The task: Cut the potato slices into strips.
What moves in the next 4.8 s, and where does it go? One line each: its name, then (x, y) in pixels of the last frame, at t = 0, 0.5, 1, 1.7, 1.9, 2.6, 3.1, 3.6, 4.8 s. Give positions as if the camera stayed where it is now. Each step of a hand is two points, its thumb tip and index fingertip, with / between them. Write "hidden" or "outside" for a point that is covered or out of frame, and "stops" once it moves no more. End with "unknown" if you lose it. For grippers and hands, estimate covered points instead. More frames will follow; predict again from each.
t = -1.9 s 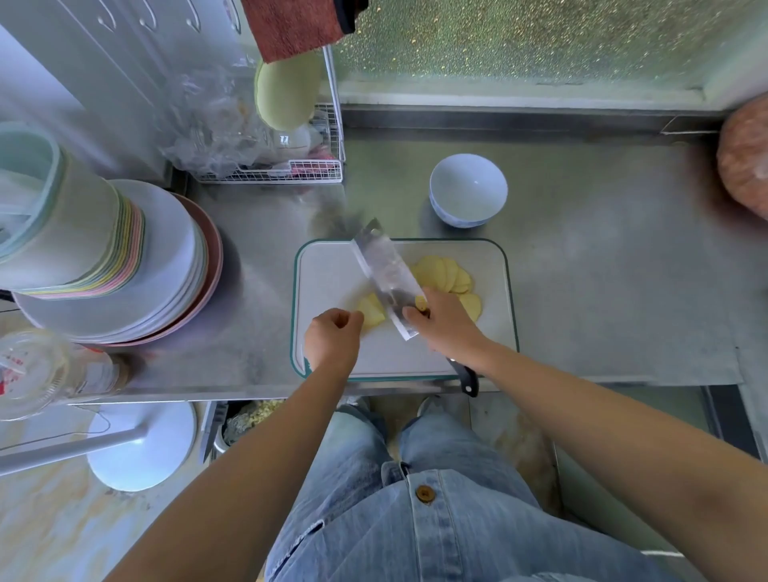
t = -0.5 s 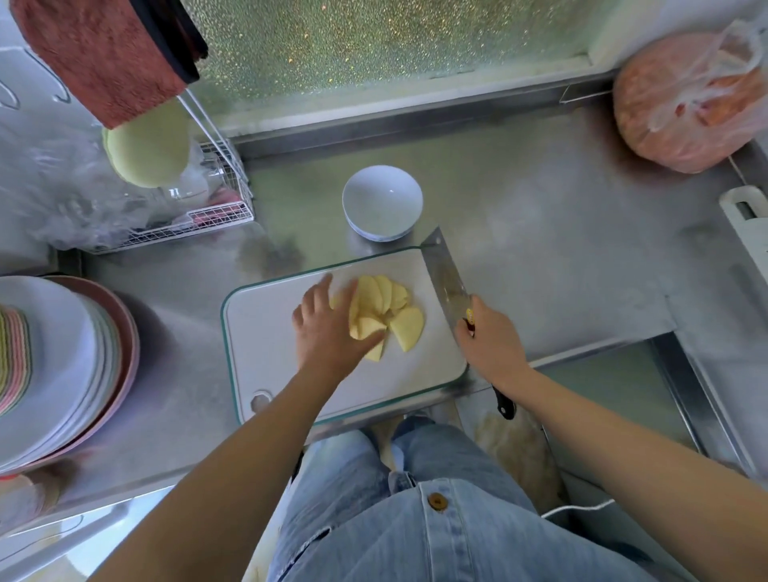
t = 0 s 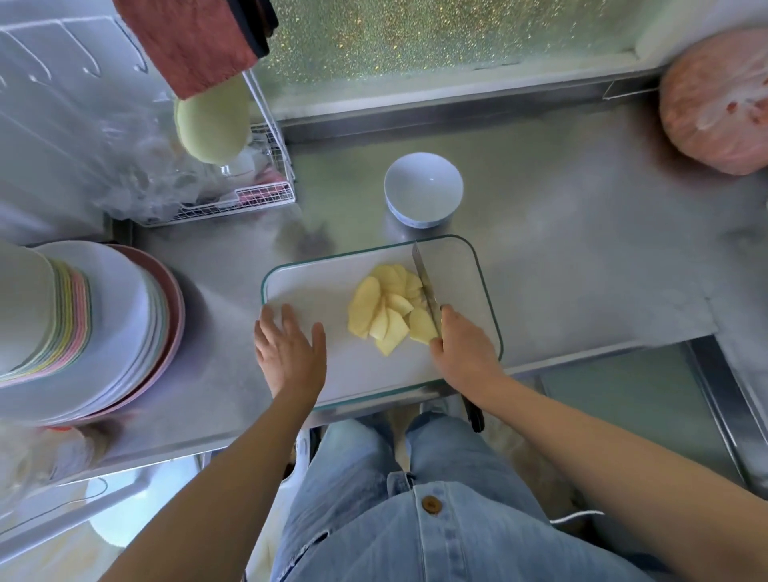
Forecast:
steel cleaver with black handle: (430, 298) (337, 309) (334, 298) (390, 289) (427, 278) (385, 280) (378, 283) (419, 278) (447, 291)
large pile of potato slices: (390, 305) (306, 324) (304, 325) (299, 328) (299, 328) (306, 321) (302, 327) (309, 317) (309, 317)
small stack of potato pieces: hidden hidden hidden (378, 295) (388, 302) hidden hidden (392, 309) (401, 308)
left hand: (317, 324)/(285, 307) (282, 337)/(270, 310) (296, 340)/(268, 312) (395, 290)/(356, 284) (389, 293)/(361, 294) (307, 343)/(270, 339) (291, 343)/(280, 341) (310, 311)/(308, 302) (398, 318)/(394, 286)
right hand: (436, 332)/(441, 323) (350, 340)/(353, 327) (358, 333)/(357, 324) (416, 313)/(416, 313) (452, 304)/(448, 295) (406, 301)/(414, 303) (403, 304)/(407, 304) (447, 301)/(452, 302) (476, 316)/(492, 311)

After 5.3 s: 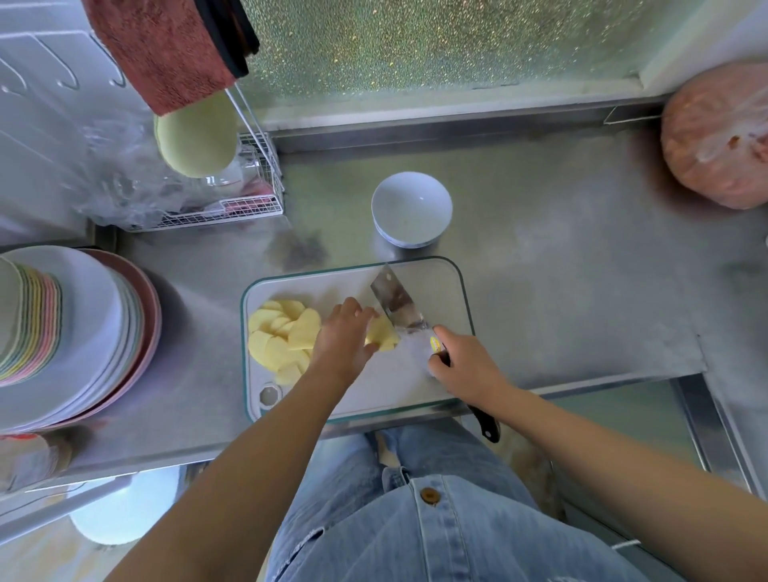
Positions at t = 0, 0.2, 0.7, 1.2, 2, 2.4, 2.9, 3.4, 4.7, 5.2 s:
left hand: (378, 341)/(375, 309) (379, 339)/(368, 314) (334, 335)/(326, 305) (362, 325)/(363, 319) (387, 347)/(373, 312) (390, 338)/(377, 315) (389, 338)/(375, 313) (386, 340)/(376, 312) (374, 316)/(364, 320) (371, 322)/(360, 325)
right hand: (439, 355)/(450, 353) (439, 350)/(448, 351) (430, 348)/(440, 350) (444, 342)/(456, 345) (436, 355)/(439, 353) (447, 350)/(453, 350) (439, 354)/(441, 353) (438, 345)/(448, 350) (442, 337)/(455, 344) (421, 349)/(425, 352)

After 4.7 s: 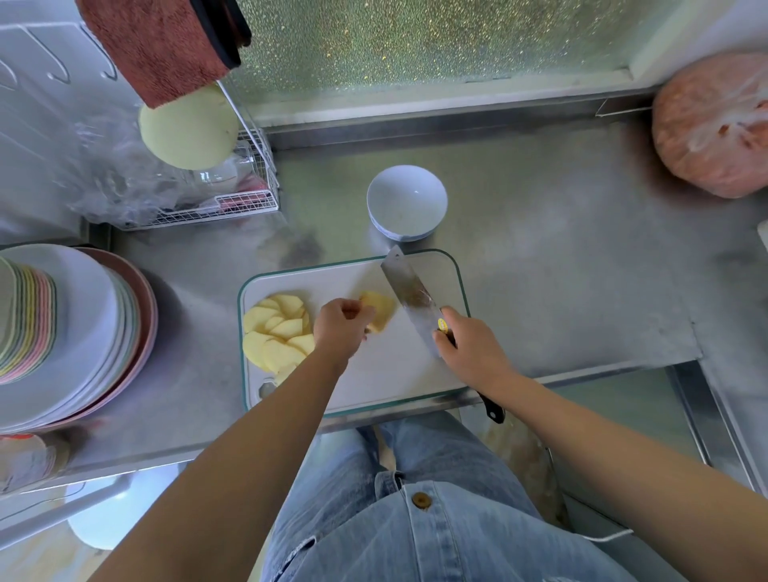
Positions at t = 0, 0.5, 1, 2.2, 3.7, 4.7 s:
steel cleaver with black handle: (419, 306) (401, 310) (403, 310) (391, 304) (387, 299) (379, 302)
right hand: (440, 328)/(453, 334) (419, 340)/(423, 343) (425, 334)/(431, 336) (421, 327)/(422, 326) (416, 321)/(421, 321) (410, 327)/(413, 327)

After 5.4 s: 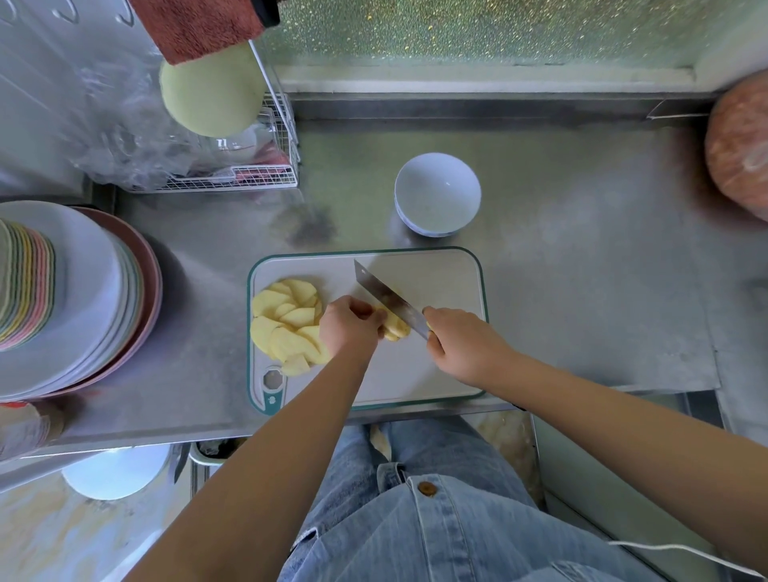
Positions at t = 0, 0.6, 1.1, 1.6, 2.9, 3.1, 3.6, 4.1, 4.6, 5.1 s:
steel cleaver with black handle: (400, 306) (398, 298) (394, 305) (404, 296) (398, 304) (396, 311) (393, 312) (403, 297) (441, 303) (411, 298)
left hand: (381, 312)/(370, 312) (384, 312)/(370, 311) (381, 312)/(370, 312) (382, 310)/(368, 313) (381, 314)/(374, 317) (378, 317)/(378, 319) (374, 316)/(379, 318) (379, 312)/(376, 320) (382, 318)/(399, 292) (377, 267)/(390, 295)
right hand: (432, 329)/(434, 331) (429, 323)/(438, 327) (424, 332)/(428, 335) (430, 322)/(438, 327) (433, 329)/(444, 336) (432, 335)/(442, 340) (426, 339)/(431, 341) (430, 325)/(442, 330) (463, 331)/(481, 343) (444, 333)/(445, 323)

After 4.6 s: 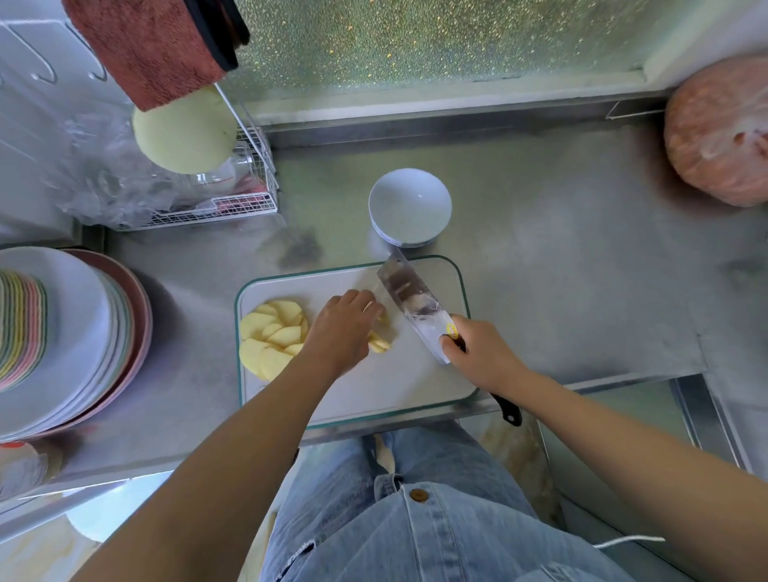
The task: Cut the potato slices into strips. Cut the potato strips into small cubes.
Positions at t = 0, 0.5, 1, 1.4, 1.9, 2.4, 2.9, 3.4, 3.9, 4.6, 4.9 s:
steel cleaver with black handle: (421, 311) (390, 308) (362, 343) (349, 350) (354, 329) (449, 288) (456, 296) (427, 303) (422, 302) (408, 303) (403, 303)
small stack of potato pieces: (378, 340) (376, 341) (356, 332) (353, 329) (427, 306) (427, 306) (427, 306) (393, 323) (385, 326) (371, 319) (370, 313)
left hand: (367, 330)/(382, 304) (355, 281)/(371, 307) (323, 322)/(342, 334) (309, 330)/(327, 340) (301, 302)/(320, 320) (399, 286)/(411, 290) (392, 283)/(393, 279) (369, 342)/(381, 300) (395, 329)/(369, 299) (387, 331)/(378, 302) (379, 347)/(377, 324)
right hand: (446, 336)/(463, 346) (425, 339)/(426, 329) (377, 344)/(366, 339) (361, 332)/(358, 330) (405, 292)/(395, 292) (481, 325)/(481, 322) (495, 334)/(491, 332) (464, 338)/(470, 341) (452, 336)/(459, 340) (428, 327)/(435, 332) (426, 329)/(429, 329)

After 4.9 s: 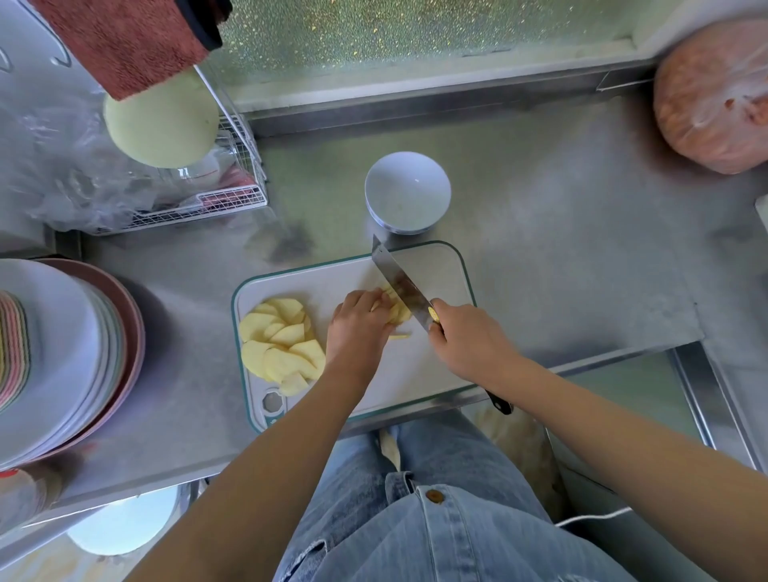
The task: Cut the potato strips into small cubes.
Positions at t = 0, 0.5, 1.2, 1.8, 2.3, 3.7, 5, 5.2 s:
steel cleaver with black handle: (409, 293) (403, 294) (406, 294) (405, 283) (399, 294) (392, 298) (401, 298) (395, 295)
small stack of potato pieces: (395, 308) (394, 297) (392, 302) (393, 301) (387, 304) (382, 306) (381, 311) (371, 308)
right hand: (435, 318)/(437, 317) (425, 323)/(424, 318) (424, 322)/(428, 328) (425, 313)/(435, 324) (419, 323)/(424, 331) (411, 328)/(414, 327) (420, 328)/(432, 343) (417, 328)/(429, 342)

